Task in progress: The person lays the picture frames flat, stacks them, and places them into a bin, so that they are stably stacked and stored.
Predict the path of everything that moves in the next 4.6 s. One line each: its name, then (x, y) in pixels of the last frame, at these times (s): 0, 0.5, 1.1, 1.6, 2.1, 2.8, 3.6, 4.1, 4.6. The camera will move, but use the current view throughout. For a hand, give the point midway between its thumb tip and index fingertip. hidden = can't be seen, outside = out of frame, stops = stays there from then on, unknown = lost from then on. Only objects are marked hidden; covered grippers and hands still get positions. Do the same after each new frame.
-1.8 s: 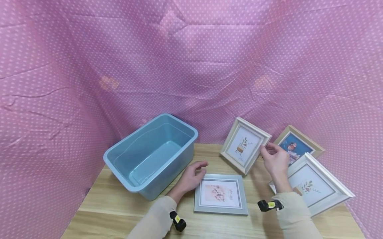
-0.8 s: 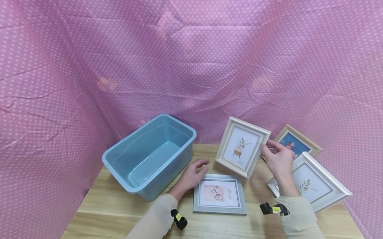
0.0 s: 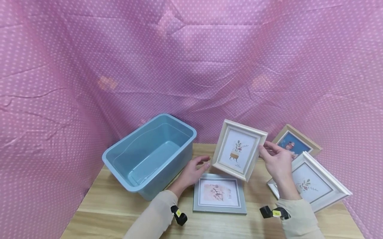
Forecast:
cream picture frame with deer print: (238, 151) (234, 152) (230, 155) (227, 157) (228, 157) (229, 157) (227, 158) (226, 160) (227, 163)
left hand: (207, 159) (206, 159) (205, 159) (206, 161) (204, 163) (204, 173) (200, 171) (197, 170) (193, 168)
right hand: (258, 144) (253, 144) (249, 147) (247, 148) (248, 148) (249, 148) (249, 146) (253, 146) (254, 157)

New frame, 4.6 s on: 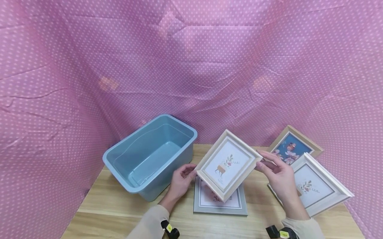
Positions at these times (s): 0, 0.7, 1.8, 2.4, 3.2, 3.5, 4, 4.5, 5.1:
cream picture frame with deer print: (227, 165) (227, 166) (226, 169) (225, 173) (222, 180) (221, 183) (220, 188) stops
right hand: (255, 158) (257, 167) (255, 181) (251, 188) (247, 195) (246, 200) (243, 206) (242, 208) (250, 204)

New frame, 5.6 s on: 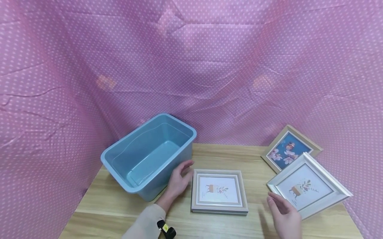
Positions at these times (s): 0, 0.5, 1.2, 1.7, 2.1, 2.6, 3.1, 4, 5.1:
left hand: (190, 165) (197, 164) (208, 164) (214, 165) (218, 166) (223, 167) (225, 167) (229, 168) (228, 168)
right hand: (266, 195) (280, 191) (294, 192) (307, 195) (318, 198) (336, 200) (343, 203) (332, 199) (340, 191)

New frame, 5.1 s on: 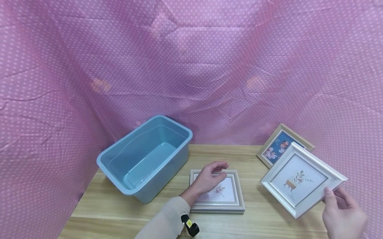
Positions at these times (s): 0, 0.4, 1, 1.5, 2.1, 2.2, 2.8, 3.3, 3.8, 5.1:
white picture frame with deer print: (298, 180) (295, 180) (284, 171) (274, 166) (264, 164) (262, 164) (255, 165) (249, 165) (244, 166) (238, 169)
left hand: (225, 168) (224, 168) (223, 168) (222, 168) (223, 167) (223, 166) (221, 166) (217, 166) (215, 165) (212, 167)
right hand: (332, 187) (329, 184) (315, 175) (302, 167) (291, 163) (289, 162) (281, 160) (274, 160) (269, 161) (262, 161)

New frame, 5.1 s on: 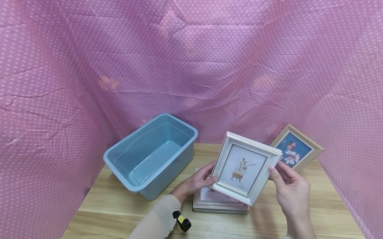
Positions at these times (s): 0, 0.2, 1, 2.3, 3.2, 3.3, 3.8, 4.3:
white picture frame with deer print: (243, 169) (243, 169) (243, 169) (238, 172) (237, 171) (237, 171) (232, 171) (228, 172)
left hand: (217, 166) (217, 168) (217, 179) (216, 171) (206, 185) (206, 185) (199, 180) (192, 175)
right hand: (268, 162) (268, 162) (267, 163) (262, 165) (261, 165) (260, 165) (262, 164) (260, 168)

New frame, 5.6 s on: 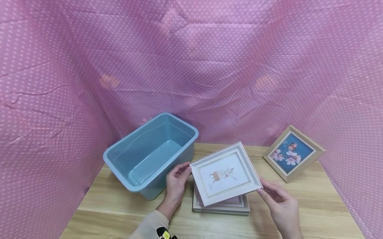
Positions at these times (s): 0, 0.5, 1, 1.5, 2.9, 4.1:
white picture frame with deer print: (224, 175) (223, 177) (223, 179) (222, 181) (220, 187) (220, 188)
right hand: (257, 186) (254, 193) (253, 197) (250, 200) (245, 207) (259, 199)

